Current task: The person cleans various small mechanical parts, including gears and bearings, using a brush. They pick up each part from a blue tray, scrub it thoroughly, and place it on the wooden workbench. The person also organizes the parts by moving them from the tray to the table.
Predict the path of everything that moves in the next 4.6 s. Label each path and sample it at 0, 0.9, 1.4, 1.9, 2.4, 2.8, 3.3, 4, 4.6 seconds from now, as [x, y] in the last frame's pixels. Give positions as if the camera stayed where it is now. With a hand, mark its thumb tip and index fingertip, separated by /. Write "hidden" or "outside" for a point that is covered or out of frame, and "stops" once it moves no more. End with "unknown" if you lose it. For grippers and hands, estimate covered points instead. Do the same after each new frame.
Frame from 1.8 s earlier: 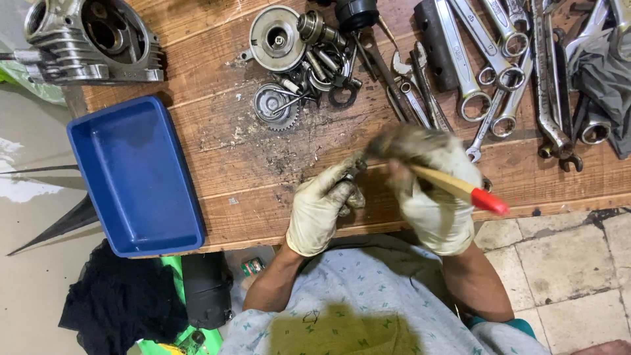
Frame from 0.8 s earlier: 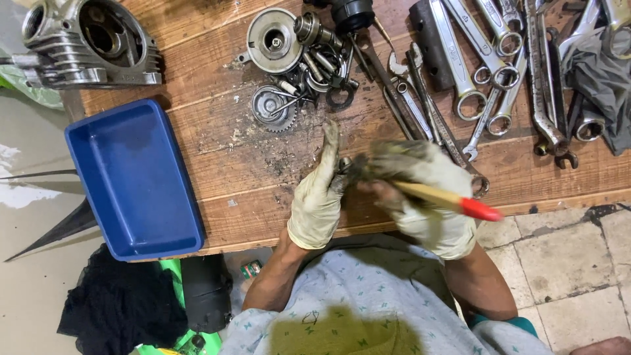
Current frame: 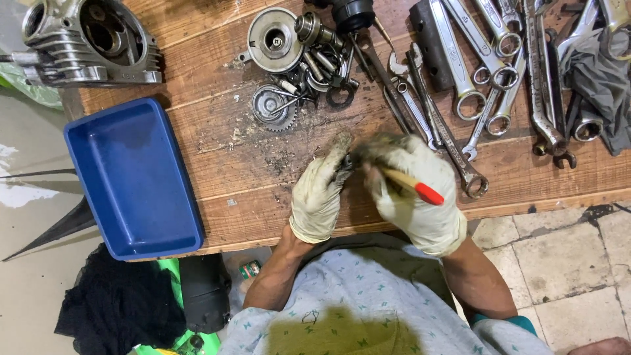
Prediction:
wooden brush with red tip: [396, 177] [418, 164] [398, 184] [403, 182] [407, 181] [395, 185] [396, 178] [391, 180] [410, 168]
left hand: [347, 170]/[342, 151] [363, 173]/[344, 138] [340, 164]/[325, 147] [340, 163]/[333, 152] [341, 161]/[333, 148] [341, 162]/[331, 147] [344, 159]/[335, 150] [349, 170]/[342, 160] [348, 171]/[340, 162]
right hand: [368, 175]/[364, 166] [378, 159]/[375, 147] [372, 177]/[374, 167] [371, 173]/[375, 163] [371, 168]/[369, 164] [359, 170]/[352, 164] [369, 173]/[363, 163] [363, 169]/[360, 156] [377, 159]/[378, 163]

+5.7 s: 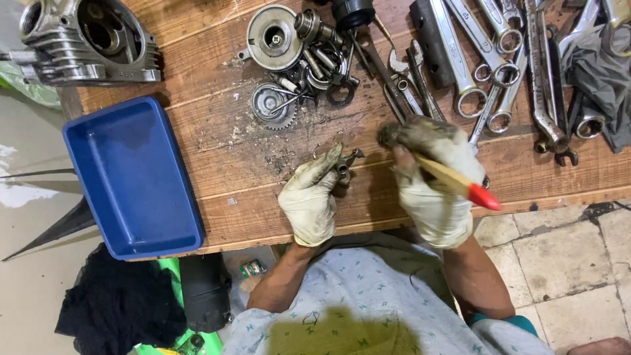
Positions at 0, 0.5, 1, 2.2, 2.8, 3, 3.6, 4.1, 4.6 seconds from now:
wooden brush with red tip: [438, 171] [446, 165] [440, 176] [405, 154] [390, 175] [402, 181] [412, 179] [416, 185] [404, 203]
small metal rocker arm: [347, 164] [344, 168] [333, 166] [344, 162] [333, 162] [325, 160] [347, 172] [350, 175] [337, 168]
left hand: [343, 162]/[332, 154] [344, 166]/[338, 157] [339, 164]/[339, 156] [349, 177]/[335, 150] [349, 169]/[344, 152] [335, 162]/[332, 149] [351, 179]/[344, 170] [351, 188]/[348, 177] [334, 190]/[327, 185]
right hand: [392, 156]/[414, 135] [395, 151]/[413, 136] [394, 167]/[397, 157] [353, 155]/[367, 141] [342, 175]/[353, 165] [361, 173]/[376, 158] [366, 172]/[372, 155] [369, 181]/[364, 164] [379, 187]/[370, 170]

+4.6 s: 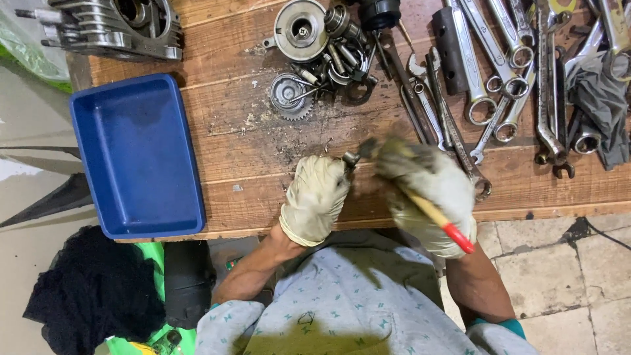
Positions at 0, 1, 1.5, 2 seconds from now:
wooden brush with red tip: [415, 197] [415, 149] [450, 196] [467, 196]
small metal rocker arm: [350, 161] [353, 183] [352, 183] [357, 177]
left hand: [344, 182]/[339, 177] [337, 200]/[344, 183] [361, 191]/[359, 183] [360, 197]/[367, 196]
right hand: [392, 181]/[385, 163] [376, 166]/[382, 150] [415, 187]/[404, 193] [455, 169]/[424, 168]

